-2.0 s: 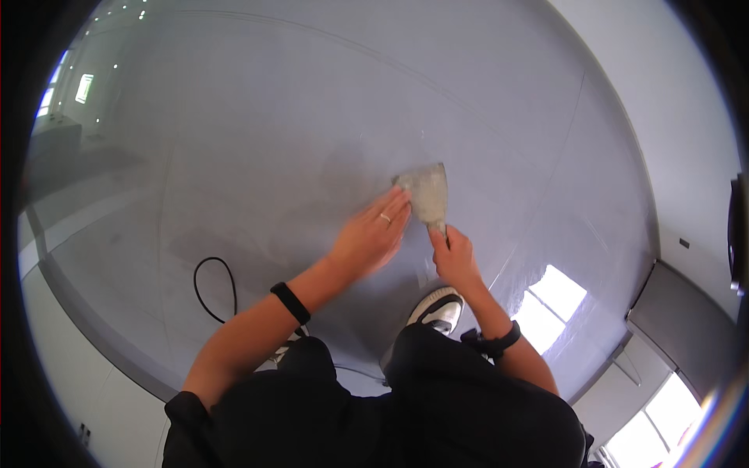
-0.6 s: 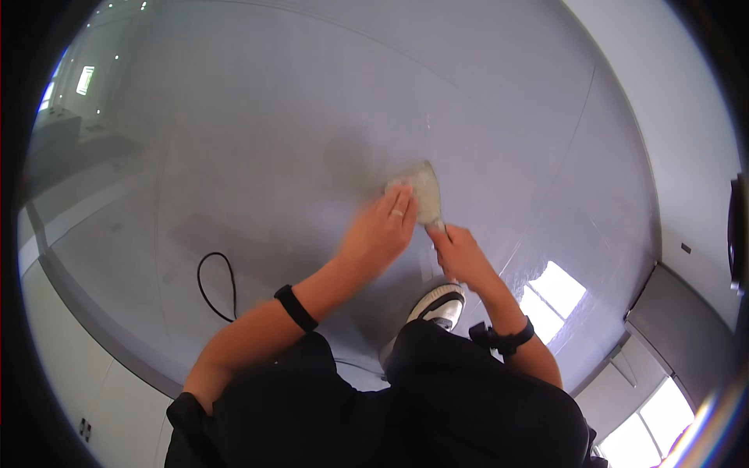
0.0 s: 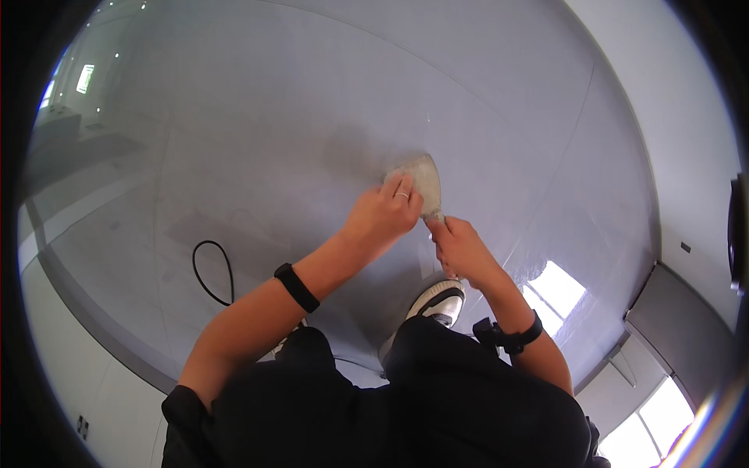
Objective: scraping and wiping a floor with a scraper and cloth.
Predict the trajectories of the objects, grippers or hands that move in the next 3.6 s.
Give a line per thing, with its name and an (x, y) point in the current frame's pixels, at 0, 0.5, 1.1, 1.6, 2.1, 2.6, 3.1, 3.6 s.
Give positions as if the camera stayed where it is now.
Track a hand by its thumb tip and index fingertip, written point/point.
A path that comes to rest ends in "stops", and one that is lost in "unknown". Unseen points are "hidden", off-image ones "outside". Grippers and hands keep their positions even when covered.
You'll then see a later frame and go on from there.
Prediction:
metal scraper: (428, 200) (432, 196) (430, 155) (501, 156) (519, 164) (552, 143) (512, 109) (493, 72)
left hand: (397, 203)/(406, 193) (403, 207)/(410, 200) (391, 149)/(407, 135) (288, 150)/(287, 115) (278, 60)/(271, 39) (433, 80)/(452, 62) (421, 73)/(445, 37) (403, 129)/(430, 93)
right hand: (432, 222)/(435, 244) (436, 222)/(437, 241) (432, 170)/(428, 190) (488, 162)/(479, 162) (543, 197)/(540, 195) (581, 143)/(574, 167) (546, 113)/(544, 138) (507, 54)/(505, 72)

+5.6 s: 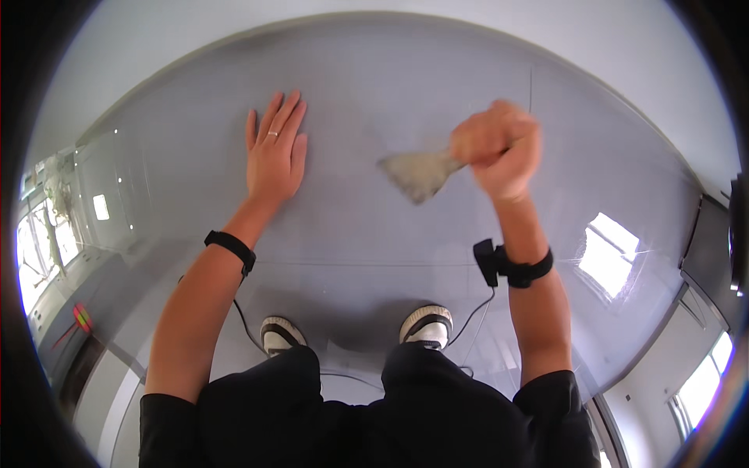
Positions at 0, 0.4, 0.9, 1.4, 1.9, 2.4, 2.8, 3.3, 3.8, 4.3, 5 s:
metal scraper: (438, 166) (448, 155) (389, 147) (414, 96) (346, 257) (369, 266) (346, 268) (136, 305) (98, 302) (124, 279) (162, 338)
left hand: (298, 133)/(306, 103) (299, 134)/(305, 107) (299, 134)/(306, 110) (303, 134)/(310, 113) (316, 133)/(316, 106) (194, 149)/(173, 129) (169, 275)/(151, 267) (198, 299)/(179, 292) (223, 330)/(209, 332) (236, 322)/(219, 323) (257, 395)/(252, 396)
right hand: (510, 114)/(506, 145) (508, 101)/(508, 139) (434, 82)/(444, 122) (469, 29)/(474, 64) (387, 224)/(398, 250) (430, 246)/(430, 274) (359, 214)/(380, 251) (122, 319)/(130, 320) (94, 306)/(92, 309) (126, 279)/(119, 277) (172, 344)/(163, 343)

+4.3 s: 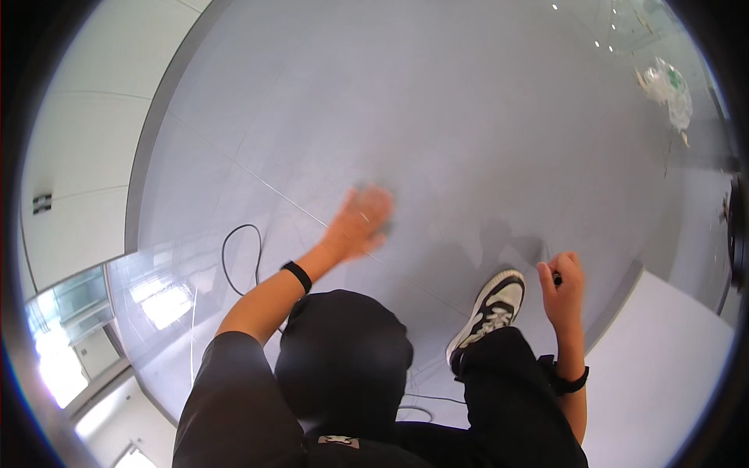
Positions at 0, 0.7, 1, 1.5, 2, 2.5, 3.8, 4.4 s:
metal scraper: (547, 255) (439, 164) (425, 217) (397, 238) (386, 224) (421, 214) (514, 117) (518, 110)
left hand: (373, 236)/(381, 205) (266, 237)/(257, 207) (384, 246)/(402, 213) (401, 245)/(411, 219) (388, 222)/(390, 205) (411, 224)/(417, 195) (431, 171)/(426, 144) (427, 170)/(424, 145)
right hand: (542, 265)/(553, 275) (428, 229)/(443, 221) (430, 297)/(441, 278) (420, 301)/(428, 294) (396, 287)/(405, 284) (420, 278)/(432, 276) (505, 163)/(522, 166) (504, 158)/(524, 163)

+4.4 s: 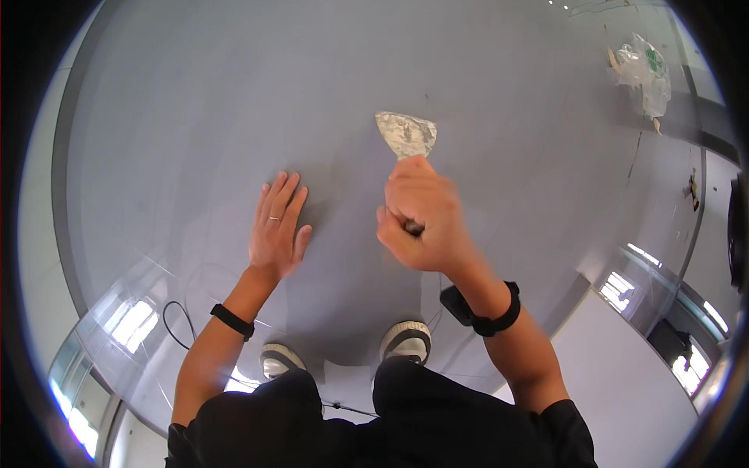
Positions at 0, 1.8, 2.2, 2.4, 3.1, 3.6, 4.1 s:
metal scraper: (411, 149) (540, 282) (447, 234) (352, 234) (374, 164) (413, 197) (419, 183)
left hand: (309, 224)/(304, 192) (354, 218)/(393, 191) (385, 156)/(411, 120) (362, 115)/(374, 70) (326, 183)/(342, 140) (415, 203)/(423, 189) (425, 190)/(427, 176)
right hand: (386, 226)/(412, 236) (500, 307)/(508, 320) (397, 282)/(417, 299) (328, 296)/(345, 300) (337, 258)/(367, 263) (427, 256)/(439, 228) (433, 199)/(416, 211)

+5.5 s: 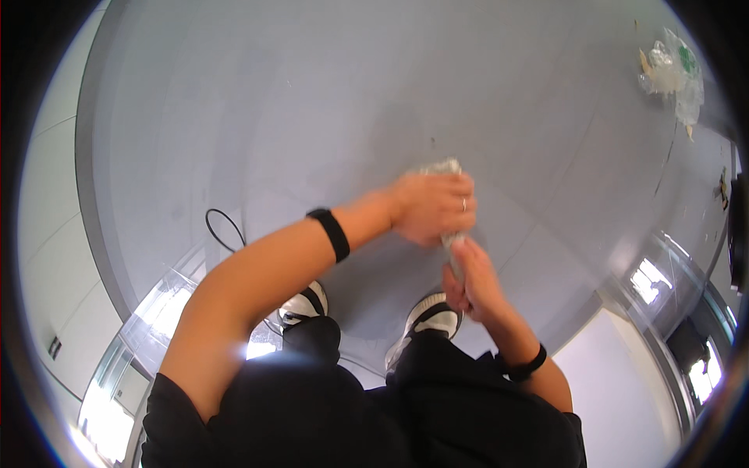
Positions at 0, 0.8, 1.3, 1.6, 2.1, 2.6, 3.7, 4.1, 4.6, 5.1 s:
metal scraper: (446, 225) (442, 225) (445, 224) (440, 221) (439, 224) (443, 214) (440, 222) (447, 215) (451, 215) (447, 206)
left hand: (446, 232)/(451, 221) (445, 226)/(450, 216) (446, 226)/(450, 214) (441, 226)/(444, 214) (441, 225)/(442, 214) (444, 222)/(449, 211) (447, 224)/(445, 219) (454, 227)/(449, 220) (459, 223)/(453, 220) (464, 217)/(452, 209)

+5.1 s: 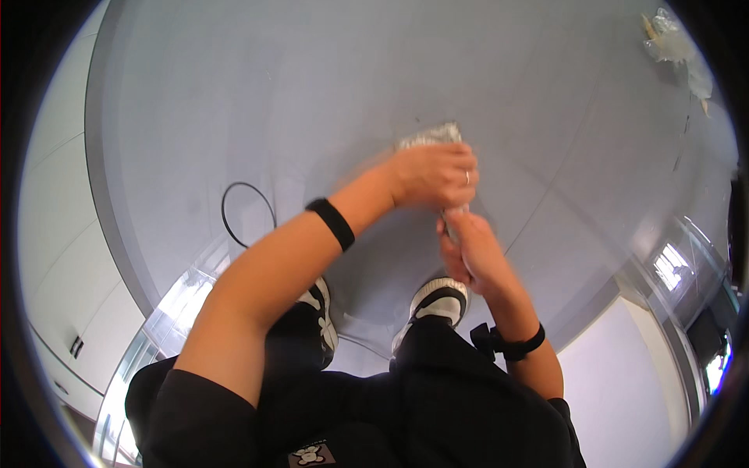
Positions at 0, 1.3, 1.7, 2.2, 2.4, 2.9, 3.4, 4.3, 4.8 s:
metal scraper: (445, 187) (447, 197) (442, 204) (443, 180) (442, 209) (443, 182) (437, 196) (451, 185) (458, 169)
left hand: (465, 198)/(451, 190) (463, 194)/(452, 189) (452, 206)/(445, 202) (455, 196)/(447, 191) (451, 208)/(446, 202) (451, 203)/(445, 195) (449, 198)/(441, 193) (463, 197)/(454, 187) (474, 185)/(468, 177)
right hand: (453, 209)/(444, 232) (453, 217)/(447, 239) (449, 219)/(442, 242) (451, 205)/(447, 228) (447, 219)/(441, 240) (447, 204)/(441, 227) (442, 211)/(438, 231) (458, 198)/(450, 225) (470, 183)/(458, 208)

